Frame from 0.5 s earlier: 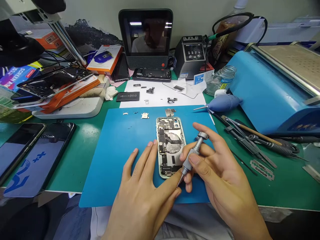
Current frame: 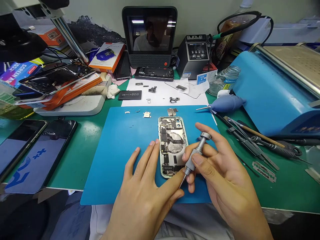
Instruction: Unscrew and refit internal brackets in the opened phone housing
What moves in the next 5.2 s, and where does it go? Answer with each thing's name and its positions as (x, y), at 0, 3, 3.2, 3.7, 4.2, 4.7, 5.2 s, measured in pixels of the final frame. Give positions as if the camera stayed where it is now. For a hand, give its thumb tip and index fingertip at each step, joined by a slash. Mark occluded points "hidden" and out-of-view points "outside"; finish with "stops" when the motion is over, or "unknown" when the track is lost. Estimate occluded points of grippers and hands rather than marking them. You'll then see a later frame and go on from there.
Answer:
silver precision screwdriver: (194, 159) hidden (238, 159) (193, 124) (150, 125) (214, 163) (201, 159)
left hand: (182, 184)/(186, 168) (172, 185)/(189, 169) (173, 185)/(190, 170) (195, 186)/(192, 172) (193, 184)/(190, 179) (187, 182)/(193, 175) (172, 175)/(190, 178)

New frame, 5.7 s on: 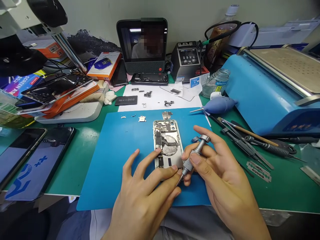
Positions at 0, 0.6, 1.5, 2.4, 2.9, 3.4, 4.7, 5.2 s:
opened phone housing: (168, 147) (168, 147) (168, 147) (168, 147) (168, 147) (168, 147) (172, 151) (156, 156)
silver precision screwdriver: (192, 160) (194, 159) (213, 165) (210, 164) (208, 163) hidden (240, 161) (224, 156)
left hand: (166, 178)/(183, 178) (172, 180)/(185, 176) (178, 181)/(183, 174) (178, 178)/(182, 172) (179, 179)/(183, 172) (178, 181)/(182, 173) (166, 177)/(181, 176) (143, 195)/(152, 179)
right hand: (193, 148)/(193, 127) (199, 147)/(199, 126) (192, 160)/(204, 147) unknown

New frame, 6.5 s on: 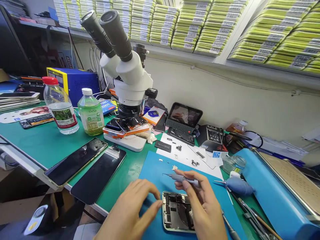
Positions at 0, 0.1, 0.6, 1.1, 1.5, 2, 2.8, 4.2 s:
silver precision screwdriver: (182, 179) (192, 183) (182, 192) (179, 193) (179, 192) (185, 207) hidden (182, 204)
left hand: (156, 199)/(158, 202) (155, 191)/(156, 191) (165, 204)/(171, 199) (164, 199)/(170, 196) (163, 202)/(169, 196) (145, 181)/(151, 186) (146, 185)/(153, 189) (143, 178)/(148, 184)
right hand: (185, 180)/(183, 174) (192, 180)/(193, 171) (189, 183)/(190, 172) (187, 185)/(187, 173) (186, 184)/(186, 173) (181, 204)/(184, 191) unknown

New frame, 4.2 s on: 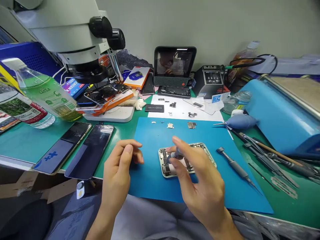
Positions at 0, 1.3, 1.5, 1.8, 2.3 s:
silver precision screwdriver: (175, 155) (175, 138) (189, 140) (176, 140) (172, 142)
left hand: (130, 142)/(140, 147) (142, 144)/(149, 152) (150, 150)/(154, 141) (157, 156)/(161, 150) (155, 158)/(158, 153)
right hand: (177, 158)/(180, 137) (177, 135)/(176, 130) (193, 132)/(197, 120) (174, 137)/(188, 119) (172, 136)/(179, 124)

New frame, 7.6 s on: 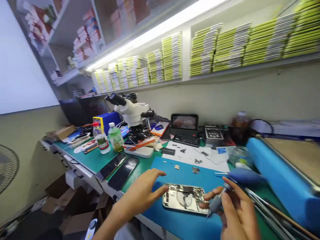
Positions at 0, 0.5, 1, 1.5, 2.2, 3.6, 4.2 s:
silver precision screwdriver: (217, 201) (244, 197) (261, 221) stops
small square metal bracket: (177, 167) (177, 167) (177, 167) (177, 167) hidden (164, 188) (177, 203)
left hand: (168, 193)/(168, 178) (166, 206)/(170, 180) (183, 217)/(180, 180) (191, 235)/(188, 192) unknown
right hand: (228, 192)/(224, 182) (244, 199)/(236, 185) (221, 198)/(214, 185) (229, 206)/(216, 188) (233, 213)/(215, 191) (222, 202)/(212, 190) (219, 201)/(212, 190)

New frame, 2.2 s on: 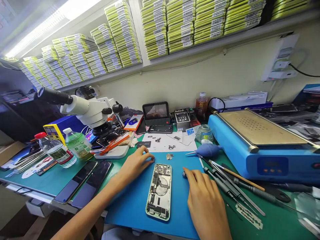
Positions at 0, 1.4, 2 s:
small square metal bracket: hidden (139, 183) (151, 195)
right hand: (199, 184)/(185, 169) (190, 178)/(182, 169) (188, 178)/(182, 170)

